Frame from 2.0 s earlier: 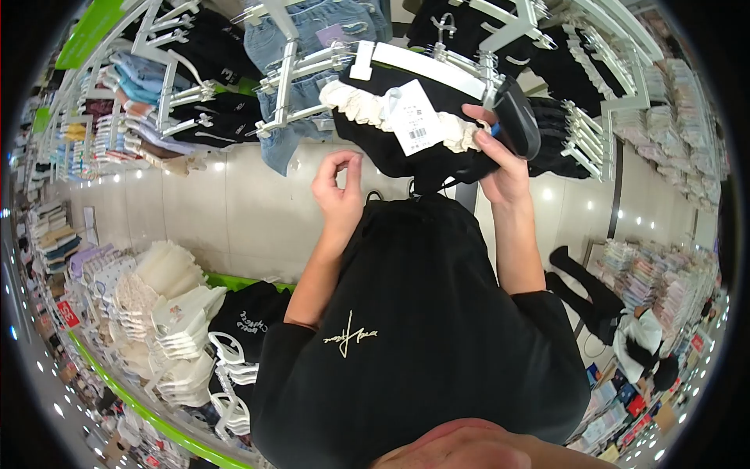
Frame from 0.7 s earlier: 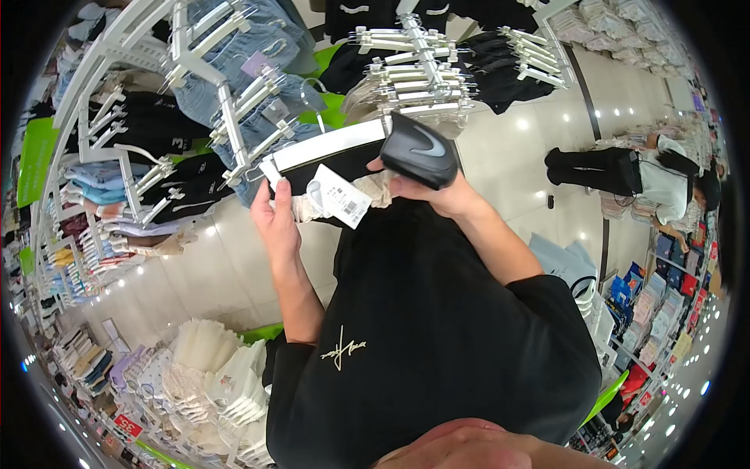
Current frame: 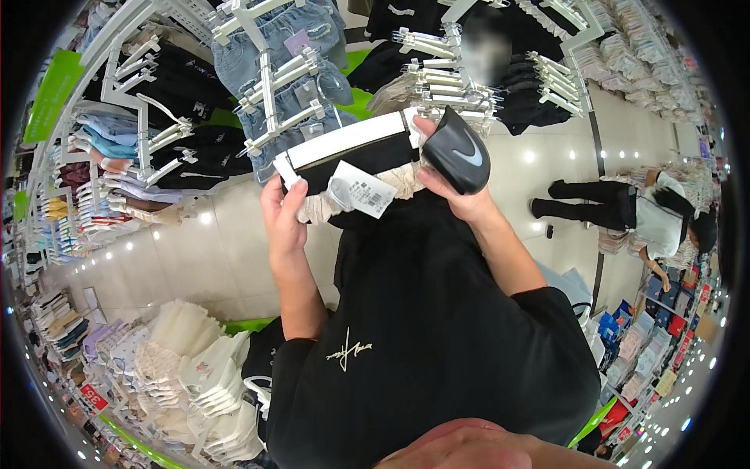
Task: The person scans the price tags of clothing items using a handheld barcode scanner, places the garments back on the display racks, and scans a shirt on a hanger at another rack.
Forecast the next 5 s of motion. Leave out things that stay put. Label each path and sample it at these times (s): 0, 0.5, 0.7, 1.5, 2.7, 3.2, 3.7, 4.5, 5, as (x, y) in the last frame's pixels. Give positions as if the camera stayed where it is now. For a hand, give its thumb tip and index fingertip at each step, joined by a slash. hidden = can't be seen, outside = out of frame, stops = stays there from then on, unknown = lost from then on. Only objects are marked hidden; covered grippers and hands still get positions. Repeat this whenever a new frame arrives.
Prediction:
black handheld barcode scanner: (457, 152) (437, 148) (415, 150) (461, 160) (467, 151) (456, 171) (444, 232) (487, 135) (538, 100)
black skirt with cream ruffle on clip hanger: (352, 170) (320, 198) (299, 203) (318, 198) (368, 188) (374, 198) (385, 177) (386, 182) (413, 121)
left hand: (301, 180)/(300, 159) (260, 217)/(267, 201) (241, 235)/(246, 217) (255, 226)/(261, 209) (328, 243)/(292, 205) (339, 215)/(335, 188) (413, 229)/(398, 169) (331, 172)/(303, 142) (358, 132)/(332, 130)
right hand: (419, 174)/(424, 126) (409, 184)/(410, 137) (394, 187)/(393, 145) (431, 195)/(405, 154) (436, 183)/(426, 154) (431, 189)/(428, 142) (422, 264)/(399, 192) (457, 174)/(449, 150) (516, 112)/(501, 80)

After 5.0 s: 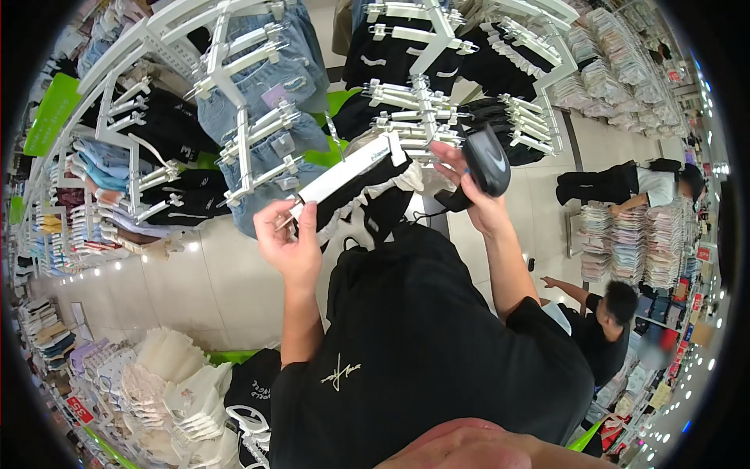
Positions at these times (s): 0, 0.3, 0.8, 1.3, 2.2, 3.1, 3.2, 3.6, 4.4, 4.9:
black handheld barcode scanner: (485, 163) (533, 161) (575, 154) (539, 142) (487, 157) (386, 197) (375, 206) (335, 186) (265, 140) (252, 141)
black skirt with cream ruffle on clip hanger: (361, 193) (447, 176) (527, 170) (484, 171) (421, 200) (343, 253) (334, 260) (280, 259) (222, 200) (208, 200)
left hand: (311, 206)/(289, 204) (399, 188)/(377, 178) (497, 190)/(498, 168) (469, 178)/(465, 169) (407, 207)/(406, 199) (343, 259)/(342, 245) (332, 267)/(331, 252) (266, 270)/(270, 272) (206, 210)/(210, 207) (194, 205)/(198, 206)
right hand: (460, 178)/(451, 145) (512, 177)/(501, 149) (559, 158)/(557, 148) (528, 162)/(520, 140) (469, 189)/(447, 155) (365, 221)/(362, 207) (353, 227)/(350, 212) (313, 212)/(307, 182) (256, 172)/(249, 152) (253, 174)/(235, 159)

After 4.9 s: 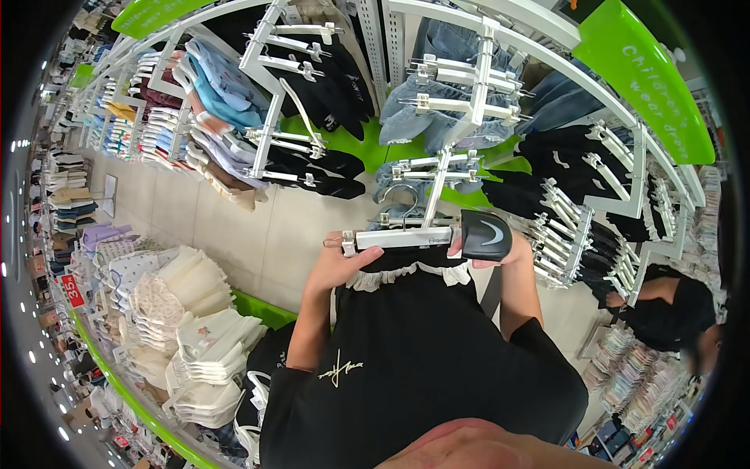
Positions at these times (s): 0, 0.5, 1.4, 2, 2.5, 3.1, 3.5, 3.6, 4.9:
black handheld barcode scanner: (485, 237) (472, 248) (436, 271) (484, 316) (575, 358) (623, 369) (661, 366) (673, 357) (674, 256)
black skirt with cream ruffle on clip hanger: (404, 257) (388, 255) (371, 265) (408, 297) (521, 344) (594, 350) (641, 345) (657, 336) (646, 226)
left hand: (380, 249)/(377, 245) (361, 247)/(360, 240) (313, 247)/(320, 236) (364, 301)/(370, 287) (509, 366)/(520, 353) (573, 341)/(583, 331) (608, 301)/(613, 294) (613, 292)/(615, 286) (615, 300)/(613, 291)
right hand: (474, 272)/(457, 238) (457, 285)/(442, 237) (405, 284)/(416, 260) (452, 327)/(462, 300) (560, 362)/(559, 353) (616, 365)/(623, 356) (659, 359)/(661, 357) (670, 348)/(674, 346) (670, 250)/(669, 245)

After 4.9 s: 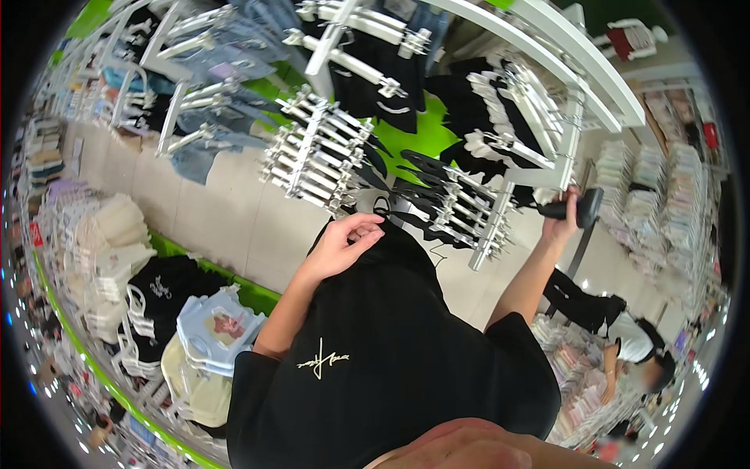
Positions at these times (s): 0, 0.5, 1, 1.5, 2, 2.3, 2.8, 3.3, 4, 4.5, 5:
black handheld barcode scanner: (585, 208) (552, 273) (555, 344) (577, 294) (564, 284) (497, 320) (339, 272) (218, 320) (164, 278) (141, 268) (105, 293)
left hand: (378, 235)/(381, 222) (314, 256)/(319, 244) (268, 287)/(276, 279) (272, 277)/(281, 271) (307, 255)/(314, 248) (299, 271)/(308, 264) (238, 313)/(245, 304) (208, 361)/(209, 357) (151, 341)/(152, 339) (138, 331)/(137, 336) (135, 325)/(136, 328)
right hand: (573, 196)/(573, 189) (567, 283)/(560, 271) (569, 351)/(568, 324) (589, 286)/(579, 270) (559, 264)/(552, 270) (490, 305)/(487, 311) (331, 282)/(337, 274) (226, 330)/(224, 320) (168, 280)/(173, 273) (145, 271)/(148, 264) (109, 296)/(110, 291)

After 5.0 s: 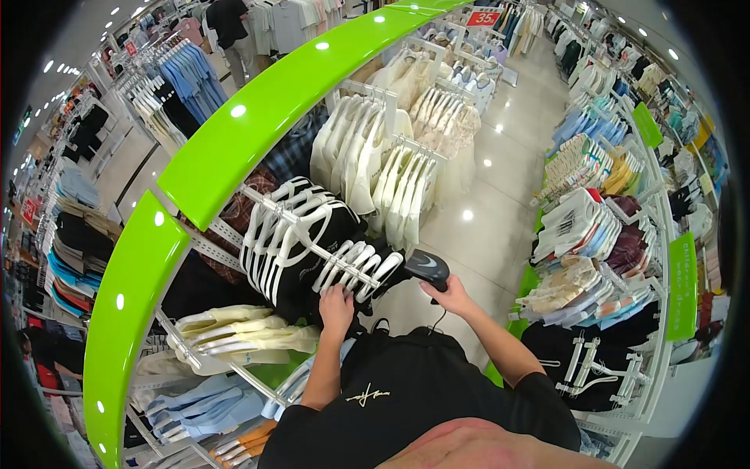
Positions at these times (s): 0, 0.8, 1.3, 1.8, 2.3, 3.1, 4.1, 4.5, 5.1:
black handheld barcode scanner: (428, 269) (391, 243) (395, 236) (463, 220) (520, 239) (531, 239) (522, 263) (539, 238) (543, 204)
black "World Change" T-shirt on white hanger: (381, 276) (387, 267) (388, 257) (424, 242) (477, 248) (491, 251) (473, 266) (471, 250) (463, 244)
left hand: (350, 293)/(344, 289) (362, 279)/(356, 271) (367, 277)/(359, 268) (381, 295)/(369, 280) (363, 291)/(358, 280) (408, 293)/(399, 291) (446, 260)/(443, 248) (431, 258)/(426, 255) (396, 260)/(391, 257)
right hand: (423, 289)/(426, 280) (404, 259)/(391, 249) (400, 256)/(385, 239) (453, 235)/(453, 217) (503, 249)/(509, 242) (520, 254)/(519, 230) (521, 285)/(508, 258) (528, 265)/(522, 244) (536, 232)/(532, 220)

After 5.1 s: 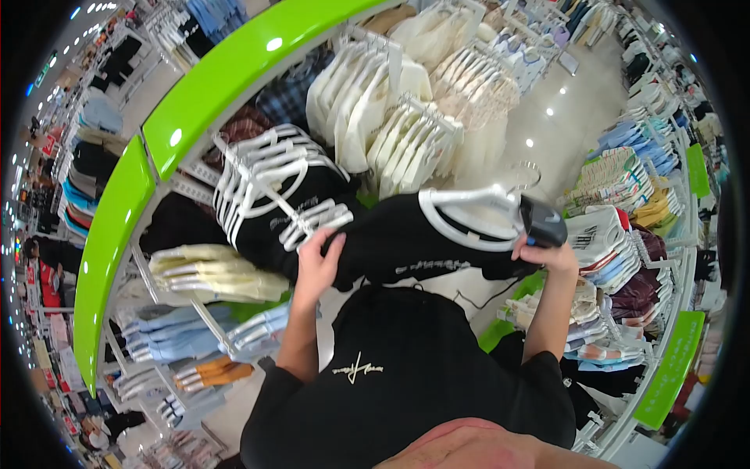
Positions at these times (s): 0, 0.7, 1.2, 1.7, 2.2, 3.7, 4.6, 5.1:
black handheld barcode scanner: (543, 223) (544, 201) (562, 223) (539, 215) (527, 197) (539, 211) (556, 270) (533, 228)
black "World Change" T-shirt on white hanger: (428, 240) (417, 229) (421, 246) (439, 262) (454, 251) (455, 230) (411, 276) (436, 246)
left hand: (342, 239)/(340, 234) (324, 246)/(321, 251) (299, 254)/(303, 255) (405, 311)/(387, 267) (417, 312)/(413, 291) (370, 256)/(385, 258) (410, 275)/(408, 263) (392, 266)/(404, 265)
right hand: (521, 255)/(523, 238) (530, 230)/(523, 213) (551, 257)/(536, 218) (537, 247)/(516, 222) (522, 214)/(519, 227) (529, 227)/(522, 235) (545, 314)/(530, 260) (525, 258)/(512, 230)

